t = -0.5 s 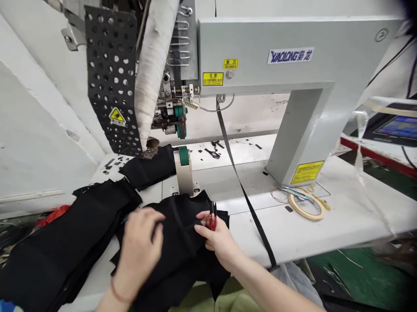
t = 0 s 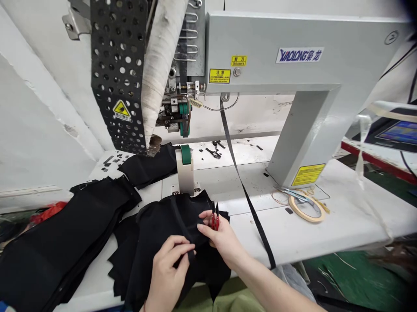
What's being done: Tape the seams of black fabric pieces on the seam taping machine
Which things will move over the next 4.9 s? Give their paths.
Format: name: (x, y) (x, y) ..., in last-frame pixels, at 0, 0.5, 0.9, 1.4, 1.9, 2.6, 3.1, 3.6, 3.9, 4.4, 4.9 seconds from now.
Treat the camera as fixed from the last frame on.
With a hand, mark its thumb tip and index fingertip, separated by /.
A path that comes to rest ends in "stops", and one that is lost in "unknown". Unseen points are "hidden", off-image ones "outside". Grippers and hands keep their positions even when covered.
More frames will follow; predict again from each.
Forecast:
red-handled thread snips: (214, 218) (211, 237) (205, 238) (202, 235) (198, 237) (199, 238) (215, 213) (198, 214) (180, 221) (148, 233) (167, 199)
black fabric piece: (171, 238) (177, 243) (168, 240) (163, 241) (162, 242) (164, 244) (168, 258) (159, 270) outside outside (116, 309)
short scrap of dark seam tape: (191, 254) (185, 245) (178, 233) (178, 233) (179, 232) (181, 233) (134, 286) hidden hidden hidden hidden
left hand: (187, 251)/(195, 250) (186, 241)/(191, 244) (185, 237)/(191, 235) (185, 235)/(184, 253) (186, 235)/(190, 248) (186, 236)/(184, 255) (137, 292)/(143, 285) unknown
right hand: (198, 226)/(201, 219) (203, 245)/(210, 241) (195, 241)/(208, 243) (192, 240)/(206, 241) (190, 242)/(203, 241) (191, 250)/(202, 244) (202, 222)/(212, 223) (186, 223)/(185, 218) outside (139, 236)/(141, 237) (155, 216)/(165, 212)

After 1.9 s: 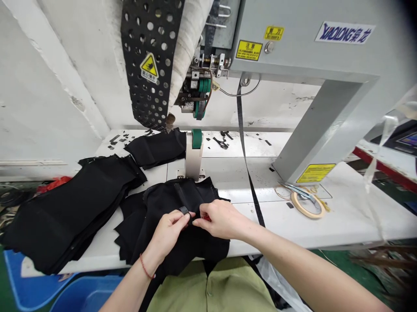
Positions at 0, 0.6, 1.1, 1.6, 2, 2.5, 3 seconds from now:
red-handled thread snips: (203, 217) (203, 218) (222, 197) (205, 196) (189, 199) (158, 206) (176, 178)
black fabric piece: (175, 213) (177, 215) (179, 228) (174, 235) (116, 263) outside (131, 264)
short scrap of dark seam tape: (184, 211) (186, 211) (142, 250) hidden hidden hidden hidden
left hand: (191, 214)/(194, 225) (192, 214)/(188, 231) (145, 255)/(149, 251) unknown
right hand: (195, 220)/(206, 221) (195, 227)/(206, 223) (208, 203)/(216, 206) (193, 202)/(192, 198) outside (151, 207)/(150, 210) (164, 192)/(173, 191)

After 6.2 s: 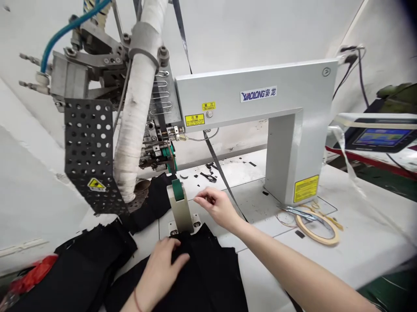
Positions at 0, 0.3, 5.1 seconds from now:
red-handled thread snips: (208, 199) (187, 177) (194, 174)
right hand: (196, 197)/(198, 202) (177, 176)/(185, 178) (186, 171)/(188, 181)

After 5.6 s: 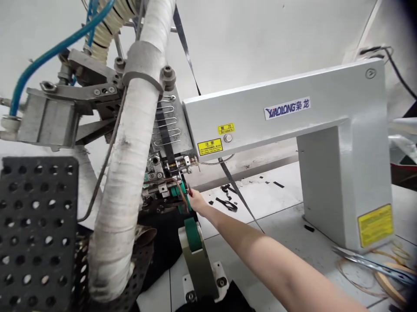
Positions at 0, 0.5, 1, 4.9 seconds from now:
red-handled thread snips: (219, 221) (229, 235) outside (220, 222)
black fabric piece: (225, 302) (225, 302) outside (182, 292)
right hand: (184, 196)/(184, 197) (214, 235)/(218, 243) outside (200, 219)/(209, 218)

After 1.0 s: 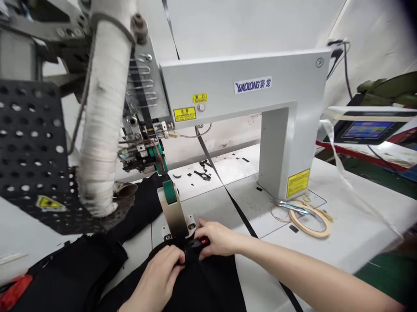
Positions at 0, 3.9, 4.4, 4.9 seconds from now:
red-handled thread snips: (201, 243) (191, 176) (173, 165) (204, 181)
black fabric piece: (195, 279) (161, 230) (159, 226) (158, 221)
left hand: (176, 260)/(181, 262) (139, 211)/(149, 206) unknown
right hand: (201, 259)/(195, 241) (174, 174)/(183, 174) (164, 173)/(173, 170) (186, 185)/(197, 193)

